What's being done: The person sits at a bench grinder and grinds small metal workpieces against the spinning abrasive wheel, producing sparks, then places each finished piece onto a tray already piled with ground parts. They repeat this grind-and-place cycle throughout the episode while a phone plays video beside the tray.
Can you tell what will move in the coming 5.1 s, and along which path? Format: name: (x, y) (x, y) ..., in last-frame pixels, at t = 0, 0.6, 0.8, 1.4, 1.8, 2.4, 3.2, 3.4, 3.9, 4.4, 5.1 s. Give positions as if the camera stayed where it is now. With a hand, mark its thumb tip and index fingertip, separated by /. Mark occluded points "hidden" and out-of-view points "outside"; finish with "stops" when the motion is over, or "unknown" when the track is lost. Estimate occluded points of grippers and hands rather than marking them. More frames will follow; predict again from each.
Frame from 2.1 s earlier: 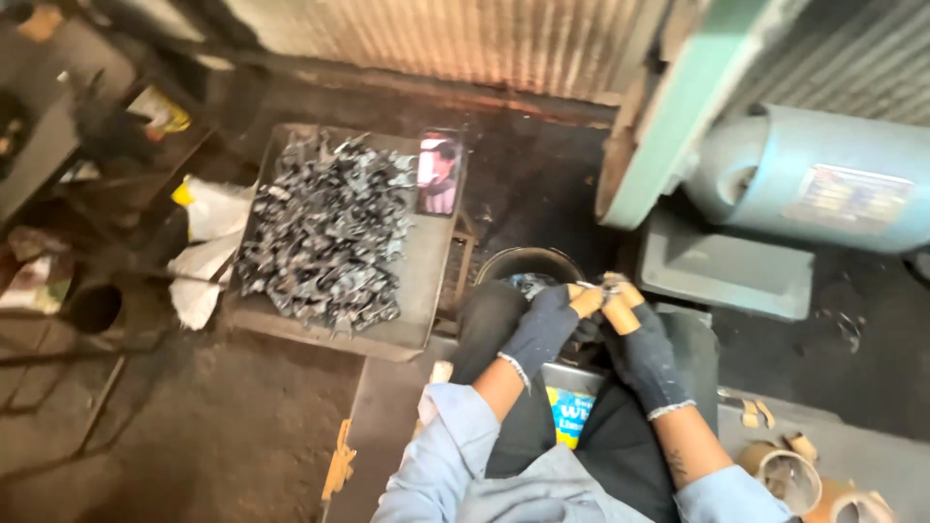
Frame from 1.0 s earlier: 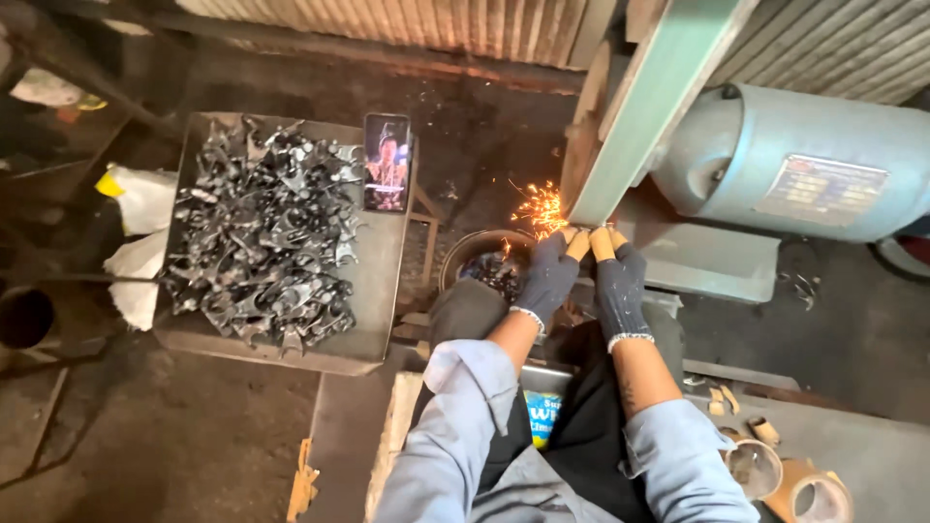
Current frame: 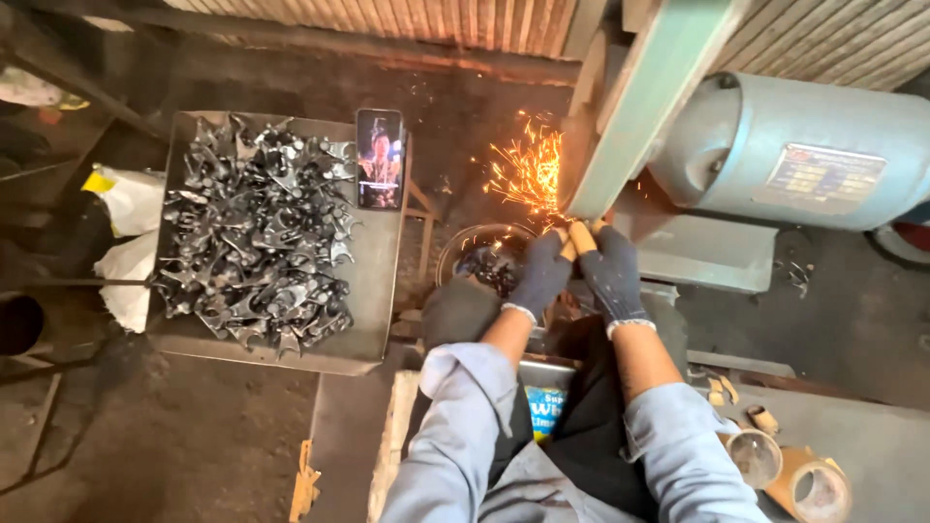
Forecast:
small forked metal workpiece: (577, 222) (583, 233) (557, 220) (594, 231) (589, 250) (588, 267) (577, 230) (582, 244) (571, 229) (601, 227) (328, 149)
left hand: (566, 249)/(567, 238) (574, 246)/(583, 239) (551, 243)/(555, 233) (593, 251)/(592, 238) (584, 272)/(592, 246) (571, 295)/(581, 254) (570, 230)/(579, 237) (577, 261)/(585, 249) (566, 258)/(573, 247) (600, 243)/(603, 259) (368, 180)/(364, 165)
right hand: (578, 231)/(579, 239) (590, 239)/(585, 230) (571, 226)/(557, 226) (602, 248)/(597, 235) (588, 274)/(580, 240) (570, 292)/(587, 254) (565, 244)/(560, 241) (568, 274)/(568, 239) (574, 237)/(560, 237) (623, 234)/(612, 230) (515, 305)/(526, 277)

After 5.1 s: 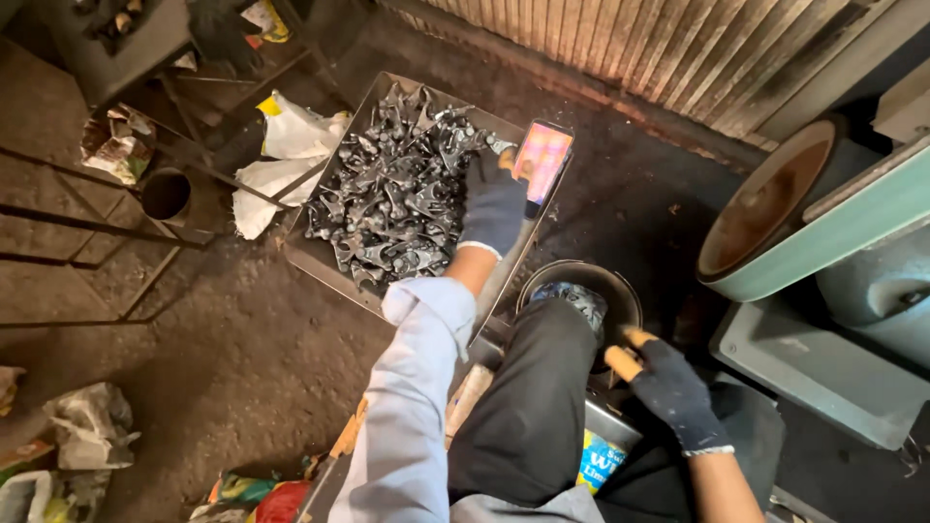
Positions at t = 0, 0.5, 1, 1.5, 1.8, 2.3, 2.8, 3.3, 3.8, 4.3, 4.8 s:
small forked metal workpiece: hidden hidden hidden (470, 240) (592, 287) (672, 337) (679, 297) (704, 300) (695, 336) (703, 301) (707, 307)
left hand: (516, 186)/(517, 172) (505, 258)/(511, 240) (491, 247)/(498, 241) (489, 264)/(495, 263) (567, 313)/(571, 305) (680, 340)/(649, 345) (676, 313)/(673, 302) (695, 306)/(698, 302) (679, 352)/(671, 338) (686, 315)/(687, 309) (710, 322)/(708, 312)
right hand: (612, 355)/(629, 331) (597, 371)/(611, 344) (599, 371)/(609, 346) (587, 368)/(603, 344) (621, 336)/(620, 315) (692, 355)/(662, 343) (698, 310)/(675, 303) (720, 316)/(705, 306) (694, 343)/(717, 326) (701, 305)/(700, 316) (721, 315)/(701, 301)

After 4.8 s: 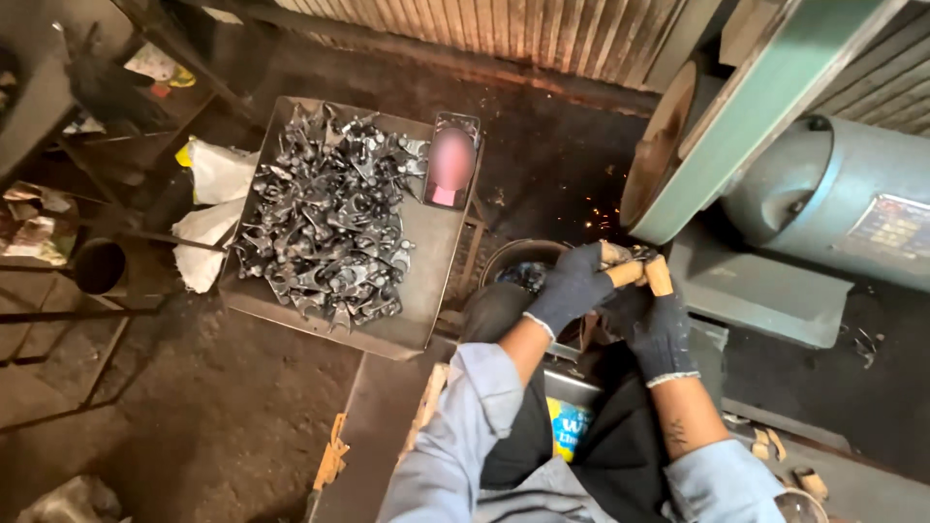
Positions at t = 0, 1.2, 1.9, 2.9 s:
left hand: (642, 269)/(640, 260) (572, 369)/(577, 349) (565, 395)/(569, 369) (564, 397)/(567, 384)
right hand: (649, 260)/(630, 251) (562, 390)/(564, 355) (556, 408)/(573, 379) (583, 387)/(572, 394)

